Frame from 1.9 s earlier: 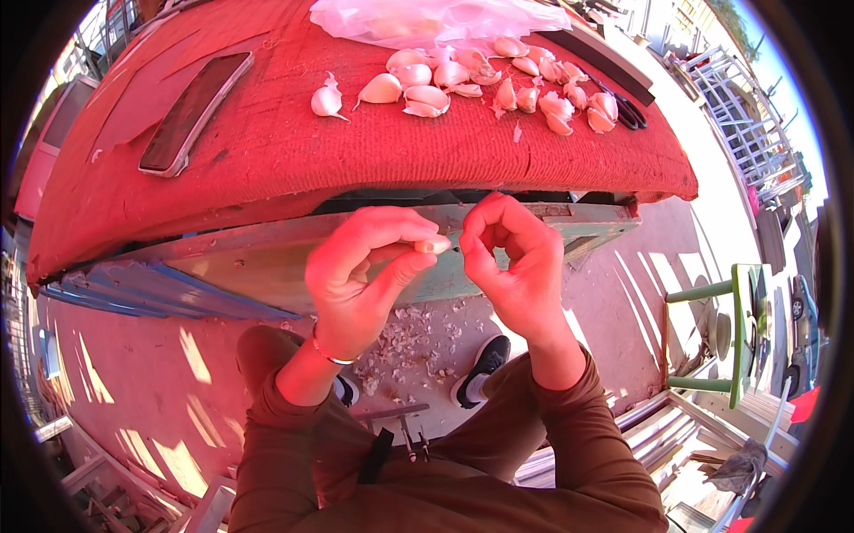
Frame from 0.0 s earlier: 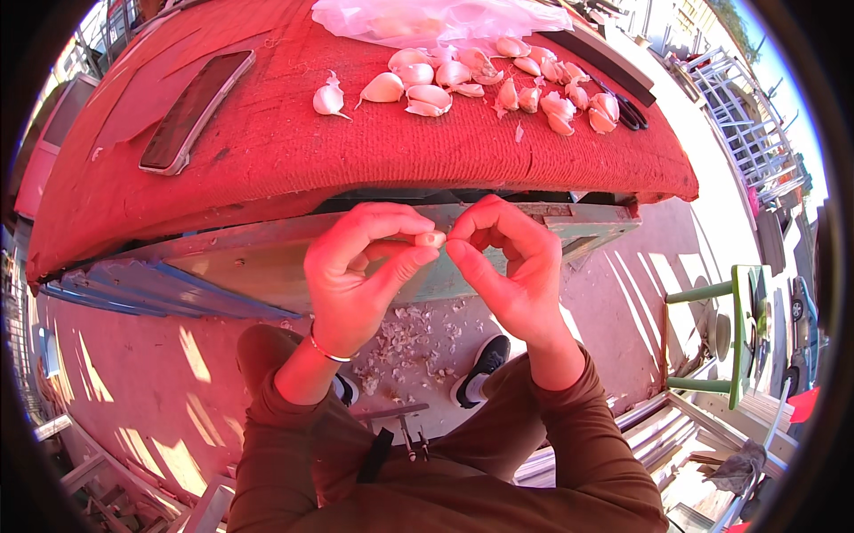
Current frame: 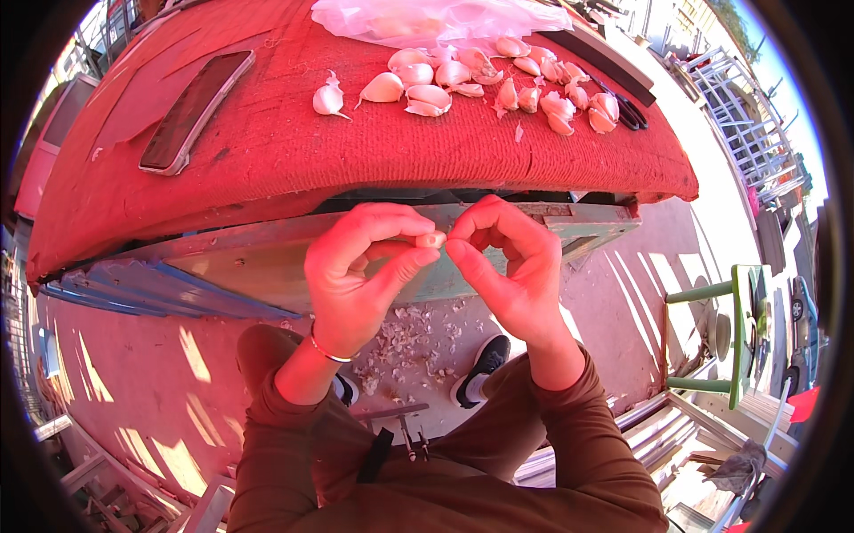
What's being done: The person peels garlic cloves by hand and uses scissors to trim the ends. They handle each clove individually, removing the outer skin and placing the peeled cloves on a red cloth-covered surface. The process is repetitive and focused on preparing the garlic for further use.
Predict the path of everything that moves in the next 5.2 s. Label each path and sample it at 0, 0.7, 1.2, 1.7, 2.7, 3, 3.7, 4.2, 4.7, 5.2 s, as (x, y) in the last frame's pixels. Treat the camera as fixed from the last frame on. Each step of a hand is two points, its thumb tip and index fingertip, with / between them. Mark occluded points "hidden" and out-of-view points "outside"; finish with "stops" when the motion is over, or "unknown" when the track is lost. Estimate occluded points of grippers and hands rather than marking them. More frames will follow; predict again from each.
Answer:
left hand: (426, 253)/(423, 228) (419, 243)/(418, 216) (419, 235)/(424, 205) (417, 229)/(427, 207) (428, 243)/(427, 219) (425, 250)/(424, 229) (423, 248)/(424, 211) (414, 237)/(418, 197) (420, 242)/(428, 214) (421, 244)/(428, 216)
right hand: (454, 250)/(459, 242) (460, 247)/(465, 238) (441, 256)/(443, 232) (438, 262)/(444, 240) (447, 248)/(451, 243) (455, 245)/(460, 245) (450, 245)/(455, 239) (447, 255)/(448, 220) (446, 260)/(450, 232) (444, 262)/(451, 236)

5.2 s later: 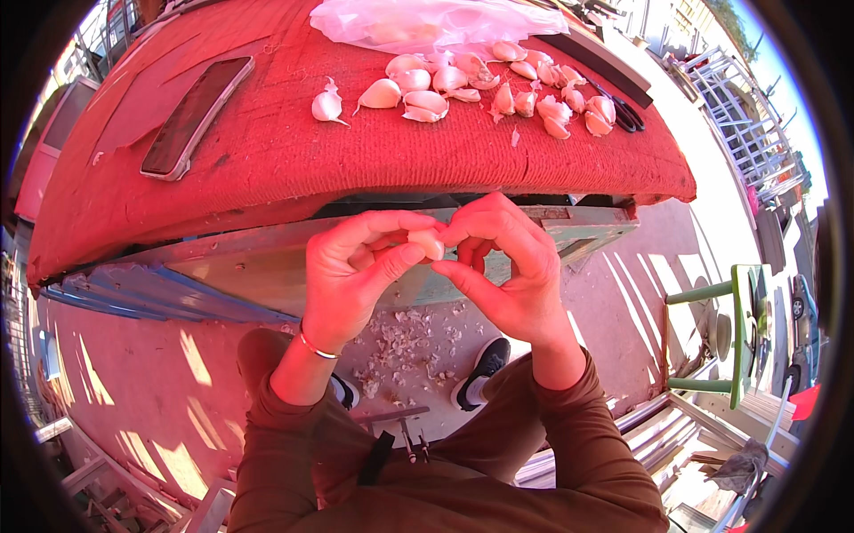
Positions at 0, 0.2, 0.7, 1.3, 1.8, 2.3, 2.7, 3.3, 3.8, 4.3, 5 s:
garlic clove: (427, 244) (426, 243) (421, 239) (425, 252) (422, 261) (415, 250) (421, 255) (421, 257) (422, 248) stops
left hand: (418, 248)/(425, 221) (416, 248)/(424, 220) (413, 244)/(415, 222) (413, 256)/(418, 238) (410, 262)/(400, 217) (410, 254)/(393, 214) (418, 259)/(405, 228) (415, 261)/(401, 229) (413, 254)/(401, 206) (404, 252)/(406, 226) (395, 244)/(405, 224)
right hand: (442, 266)/(448, 241) (443, 267)/(457, 251) (459, 260)/(471, 248) (443, 275)/(445, 250) (438, 283)/(442, 257) (451, 267)/(456, 257) (448, 261)/(453, 257) (447, 257)/(454, 255) (443, 264)/(450, 248) (443, 268)/(441, 252) (438, 268)/(442, 253)

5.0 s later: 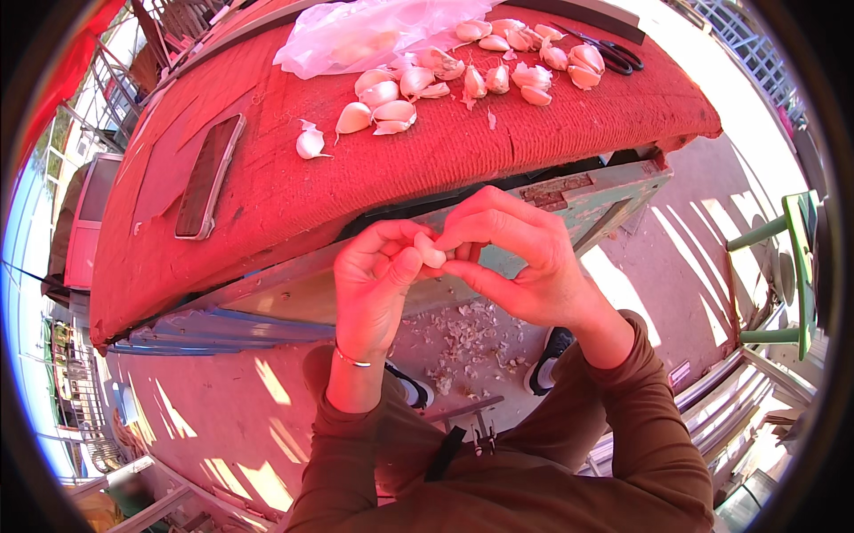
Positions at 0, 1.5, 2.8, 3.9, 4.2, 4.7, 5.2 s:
garlic clove: (430, 251) (433, 243) (444, 248) stops
left hand: (410, 251)/(420, 229) (422, 252)/(411, 228) (423, 247)/(435, 224) (433, 255)/(421, 231) (437, 255)/(429, 244) (441, 255)/(434, 245) (442, 252)/(422, 226)
right hand: (456, 266)/(451, 252) (453, 255)/(455, 230) (463, 269)/(459, 245) (470, 255)/(472, 239) (473, 249)/(473, 234) (478, 257)/(477, 245) (478, 249)/(475, 237)

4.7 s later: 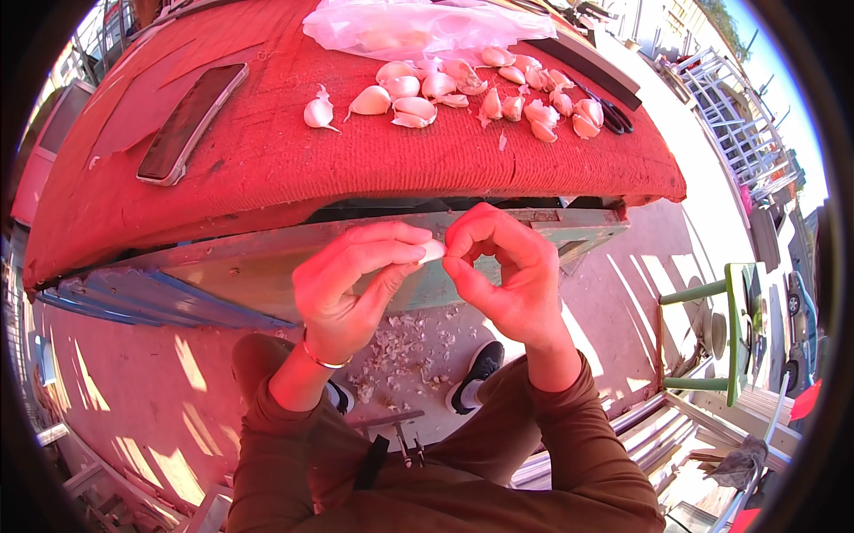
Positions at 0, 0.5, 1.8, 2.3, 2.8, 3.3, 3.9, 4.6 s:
garlic clove: (431, 251) (423, 248) (357, 245) (361, 224) (326, 224) (341, 227) (355, 235) (351, 237)
black-handled scissors: (604, 111) (604, 111) (604, 111) (609, 108) (624, 168) (441, 263) (414, 270) (413, 276)
left hand: (415, 258)/(414, 245) (417, 255)/(405, 225) (350, 255)/(348, 218) (321, 225)/(353, 209) (309, 232)/(306, 195) (316, 232)/(320, 200) (337, 234)/(341, 209) (336, 236)/(340, 211)
right hand: (450, 266)/(453, 255) (451, 259)/(452, 247) (610, 167)/(613, 172) (612, 117)/(622, 118) (612, 193)/(627, 163) (450, 295)/(435, 239) (424, 297)/(421, 240) (416, 304)/(413, 254)

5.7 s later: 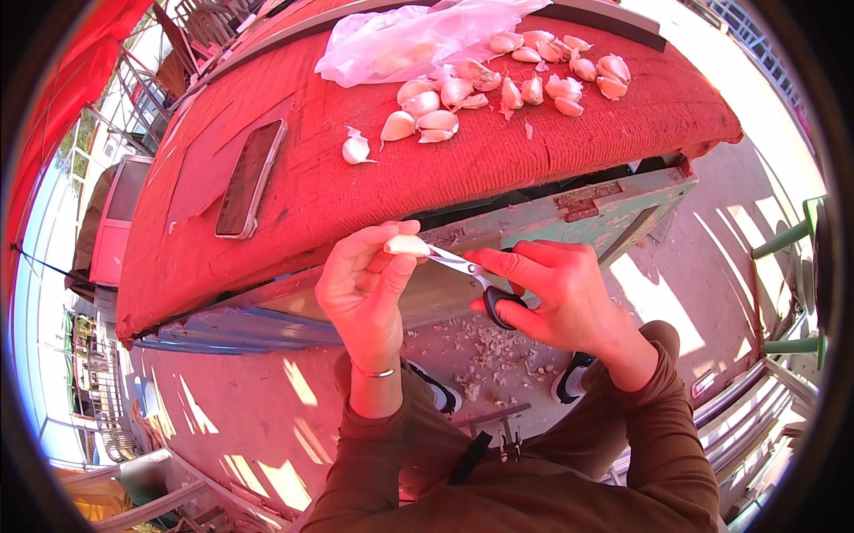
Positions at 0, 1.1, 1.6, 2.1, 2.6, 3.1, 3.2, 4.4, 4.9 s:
garlic clove: (407, 247) (406, 244) (407, 248) (414, 249) (413, 250) (447, 265) (463, 269) (465, 266) (480, 266)
black-handled scissors: (482, 276) (482, 278) (478, 280) (480, 283) (481, 281) (530, 256) (528, 260) (546, 248) (536, 255)
left hand: (407, 256)/(387, 227) (400, 260)/(392, 224) (398, 259)/(396, 224) (403, 262)/(402, 224) (404, 261)/(402, 225) (444, 275)/(432, 241) (463, 277)/(451, 244) (456, 275)/(457, 245) (472, 267)/(470, 246)
right hand: (489, 303)/(477, 255) (490, 312)/(478, 260) (489, 310)/(473, 264) (494, 313)/(473, 266) (493, 306)/(477, 258) (495, 297)/(495, 243) (496, 289)/(500, 236) (506, 287)/(520, 242) (504, 279)/(516, 243)

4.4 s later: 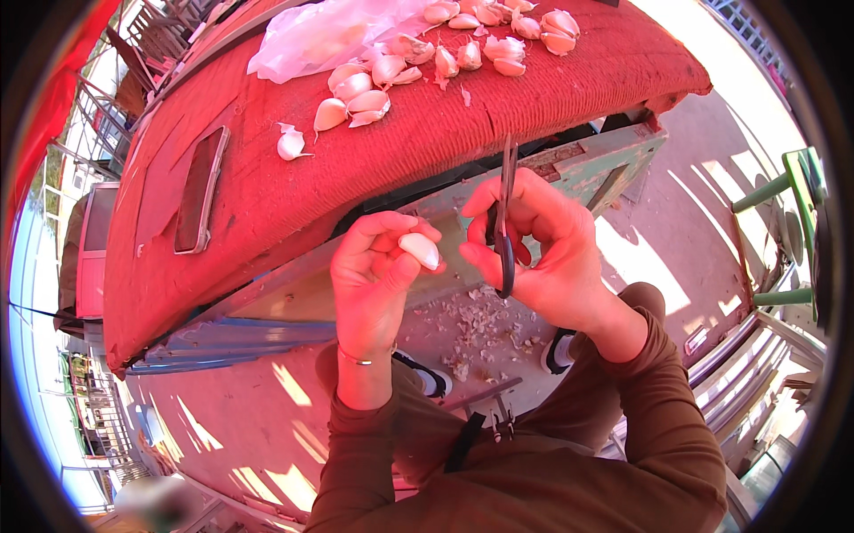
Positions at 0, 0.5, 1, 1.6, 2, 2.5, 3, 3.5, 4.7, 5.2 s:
garlic clove: (419, 249) (435, 246) (415, 240) (429, 244) (438, 235) (402, 222) (393, 225) (390, 226) (384, 229) (382, 230)
black-handled scissors: (503, 220) (493, 228) (501, 213) (472, 230) (480, 215) (467, 226) (455, 239) (456, 238) (450, 250) (453, 265)
left hand: (410, 259)/(409, 228) (427, 249)/(425, 227) (390, 239)/(406, 220) (403, 240)/(414, 236) (435, 248)/(425, 224) (404, 237)/(381, 214) (397, 239)/(377, 220) (394, 239)/(374, 222) (389, 243)/(366, 224) (385, 243)/(361, 226)
right hand: (465, 265)/(474, 217) (462, 258)/(468, 218) (475, 243)/(475, 204) (448, 267)/(446, 239) (453, 249)/(454, 229) (459, 257)/(457, 206) (460, 270)/(450, 222) (459, 268)/(451, 219) (454, 284)/(446, 234) (441, 308)/(434, 273)

